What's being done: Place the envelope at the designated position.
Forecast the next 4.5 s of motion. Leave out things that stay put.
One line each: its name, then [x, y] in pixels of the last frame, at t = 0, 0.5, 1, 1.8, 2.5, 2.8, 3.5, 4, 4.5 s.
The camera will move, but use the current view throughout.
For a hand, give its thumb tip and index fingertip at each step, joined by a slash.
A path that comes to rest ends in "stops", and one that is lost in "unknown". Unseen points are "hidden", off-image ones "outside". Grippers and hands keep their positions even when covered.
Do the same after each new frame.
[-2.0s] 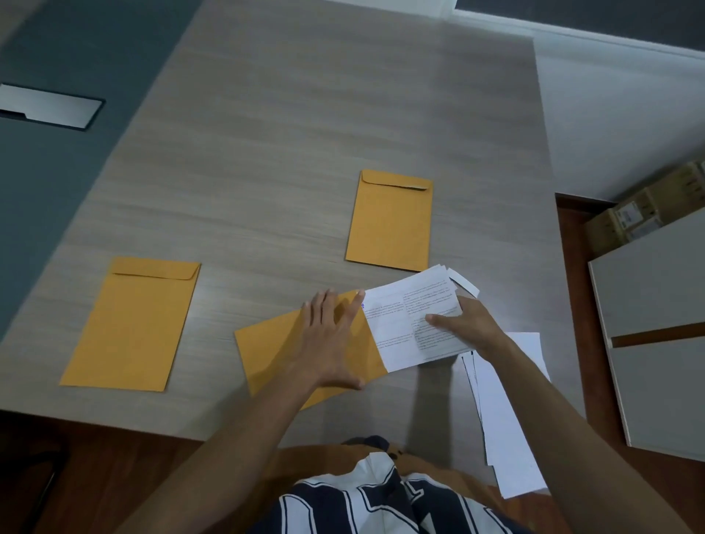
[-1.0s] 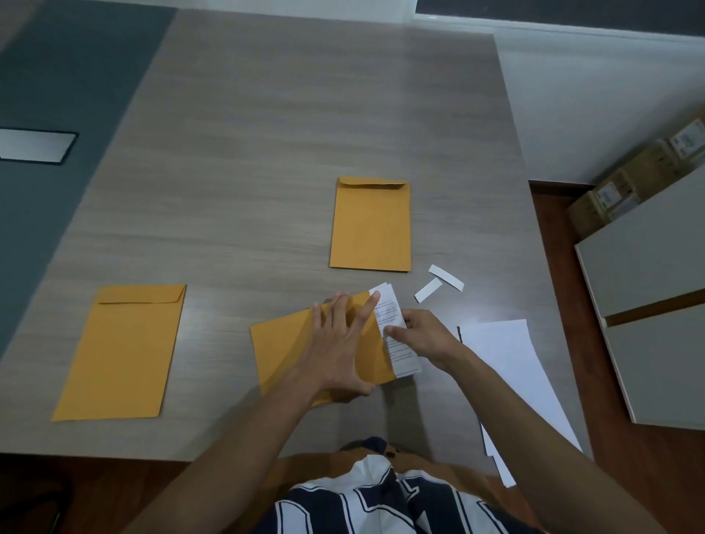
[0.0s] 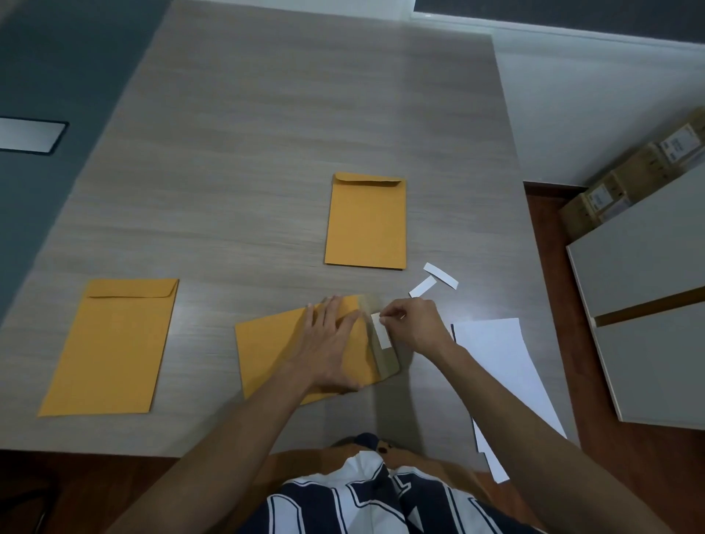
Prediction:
yellow envelope: [313, 348] [313, 349] [313, 349] [313, 349] [313, 349] [313, 348] [313, 349] [313, 350] [347, 370]
white adhesive backing strip: [381, 330] [382, 332] [383, 332] [381, 331] [380, 331] [381, 328] [382, 330] [409, 303] hidden
left hand: [365, 383]/[358, 307] [368, 364]/[357, 312] [369, 363]/[356, 311] [369, 363]/[357, 310] [368, 364]/[357, 312] [368, 363]/[356, 311] [368, 365]/[356, 311] [369, 360]/[355, 310] [349, 342]/[335, 308]
right hand: [387, 319]/[385, 319] [382, 328]/[376, 314] [380, 331]/[378, 312] [378, 333]/[379, 319] [375, 335]/[380, 324] [374, 327]/[386, 318] [377, 325]/[385, 323] [408, 302]/[419, 302] [396, 311]/[410, 290]

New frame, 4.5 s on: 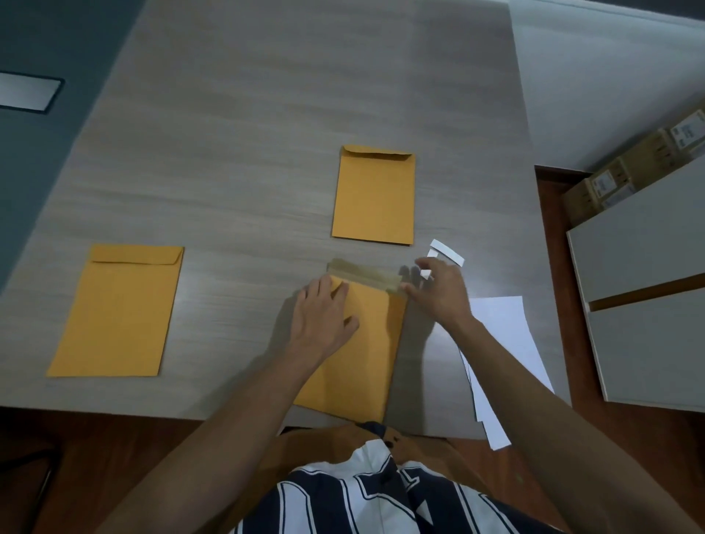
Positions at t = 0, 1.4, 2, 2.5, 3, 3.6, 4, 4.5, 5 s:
yellow envelope: [352, 341] [352, 351] [349, 353] [371, 245] [376, 189] [376, 195] [376, 197] [374, 214] [353, 256]
stack of yellow envelopes: [374, 195] [374, 195] [374, 195] [374, 195] hidden hidden hidden [373, 228] [353, 270]
left hand: [355, 314]/[342, 281] [345, 308]/[337, 288] [346, 301]/[342, 284] [354, 185]/[350, 174] [361, 137]/[357, 131] [370, 173]/[369, 160] [374, 157]/[371, 158] [372, 174]/[363, 155] [356, 210]/[341, 202]
right hand: [402, 285]/[416, 266] [392, 317]/[395, 305] [372, 304]/[381, 292] [391, 190]/[399, 178] [393, 146]/[396, 136] [392, 162]/[392, 161] [388, 159]/[392, 162] [378, 175]/[393, 161] [363, 213]/[383, 204]

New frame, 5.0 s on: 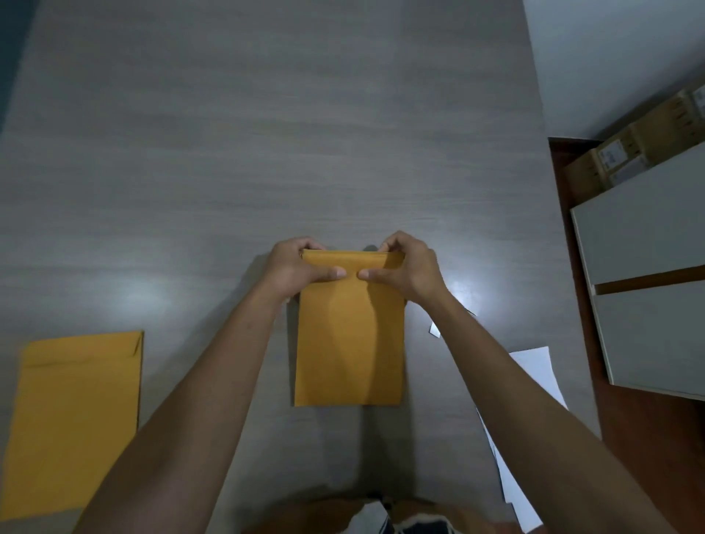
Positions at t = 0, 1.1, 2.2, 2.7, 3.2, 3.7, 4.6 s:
yellow envelope: [350, 327] [363, 234] [364, 263] [372, 274] [368, 263] [362, 257] [362, 256]
stack of yellow envelopes: [350, 329] [364, 236] [365, 266] [372, 277] [368, 265] [362, 259] [362, 258]
left hand: [348, 271]/[329, 256] [361, 205]/[351, 195] [353, 200]/[345, 191] [346, 208]/[349, 209] [341, 206]/[340, 205] [342, 201]/[320, 195] [328, 213]/[339, 198]
right hand: [358, 273]/[381, 256] [391, 206]/[407, 200] [386, 206]/[395, 202] [383, 219]/[395, 217] [371, 205]/[388, 208] [370, 204]/[407, 194] [387, 201]/[387, 201]

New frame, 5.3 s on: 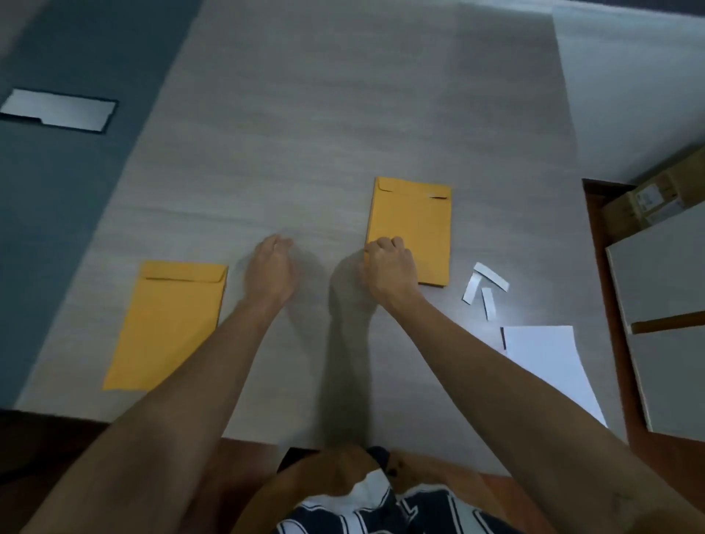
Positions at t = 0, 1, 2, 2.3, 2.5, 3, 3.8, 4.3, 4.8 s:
yellow envelope: [167, 322] [291, 356] [339, 363] [338, 365] [340, 368] [342, 346] stops
stack of white paper sheets: [551, 369] [551, 369] [551, 369] [551, 369] [551, 369] [551, 369] [587, 416] [594, 438] [595, 453]
left hand: [284, 265]/[288, 244] [320, 392]/[299, 344] [367, 371]/[361, 335] [384, 361]/[386, 309] [401, 339]/[396, 309] [448, 341]/[448, 323] [546, 374]/[534, 326] [546, 394]/[530, 349] [547, 404]/[535, 383]
right hand: [368, 259]/[371, 251] [345, 338]/[360, 310] [424, 343]/[421, 340] [419, 340]/[416, 335] [433, 326]/[433, 321] [513, 332]/[521, 327] [618, 444]/[628, 489] [589, 461]/[585, 471] [601, 470]/[607, 468]

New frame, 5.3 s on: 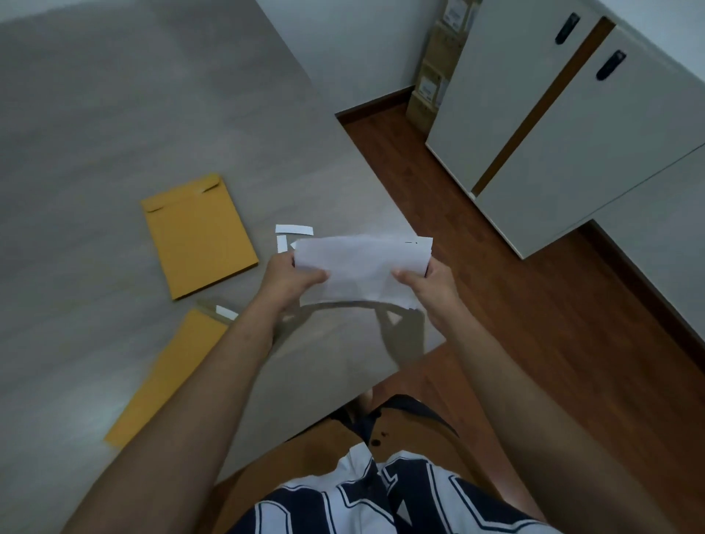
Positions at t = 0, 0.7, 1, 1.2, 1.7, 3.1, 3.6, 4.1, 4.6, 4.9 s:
yellow envelope: [171, 372] [171, 372] [171, 372] [171, 372] [186, 395] [167, 402] [158, 405] [157, 401] [164, 388] [166, 386]
stack of white paper sheets: [361, 270] [354, 280] [335, 268] [301, 258] [263, 276] [267, 319] [262, 323] [262, 317] [258, 312] [257, 313]
left hand: [329, 274]/[320, 257] [319, 293]/[317, 278] [294, 276]/[288, 265] [200, 277]/[207, 274] [232, 333]/[183, 329] [249, 397]/[183, 328] [246, 389]/[179, 320] [248, 384]/[180, 313] [253, 379]/[185, 307] [254, 375]/[184, 304]
right hand: [393, 270]/[401, 258] [373, 294]/[387, 279] [354, 275]/[369, 260] [321, 261]/[334, 244] [278, 264]/[282, 252] [265, 302]/[261, 291] [251, 312]/[249, 299] [248, 308]/[249, 296] [234, 311]/[235, 301] [228, 319]/[233, 308]

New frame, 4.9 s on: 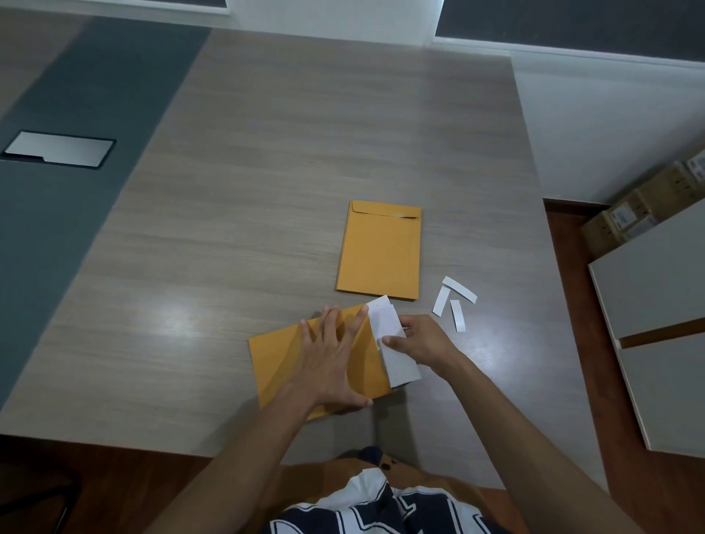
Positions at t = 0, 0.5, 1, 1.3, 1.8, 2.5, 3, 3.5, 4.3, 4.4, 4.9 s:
yellow envelope: [318, 362] [333, 359] [327, 364] [317, 369] [316, 367] [317, 367] [317, 367] [316, 368] [365, 391] [363, 392] [360, 399]
white adhesive backing strip: hidden hidden hidden [383, 342] [383, 345] [383, 340] [382, 339] [378, 343] [466, 316] stops
left hand: [375, 398]/[360, 304] [385, 396]/[373, 300] [379, 398]/[369, 306] [368, 402]/[355, 323] [372, 384]/[355, 325] [371, 384]/[355, 323] [372, 383]/[356, 323] [371, 384]/[356, 324] [358, 369]/[341, 331] [358, 375]/[342, 332] [355, 376]/[346, 339]
right hand: [381, 336]/[384, 328] [384, 338]/[382, 345] [380, 352]/[372, 353] [392, 335]/[391, 335] [385, 344]/[378, 330] [376, 340]/[376, 329] [377, 341]/[374, 321] [383, 328]/[382, 329] [386, 348]/[397, 307] [382, 354]/[387, 307] [389, 379]/[380, 348]

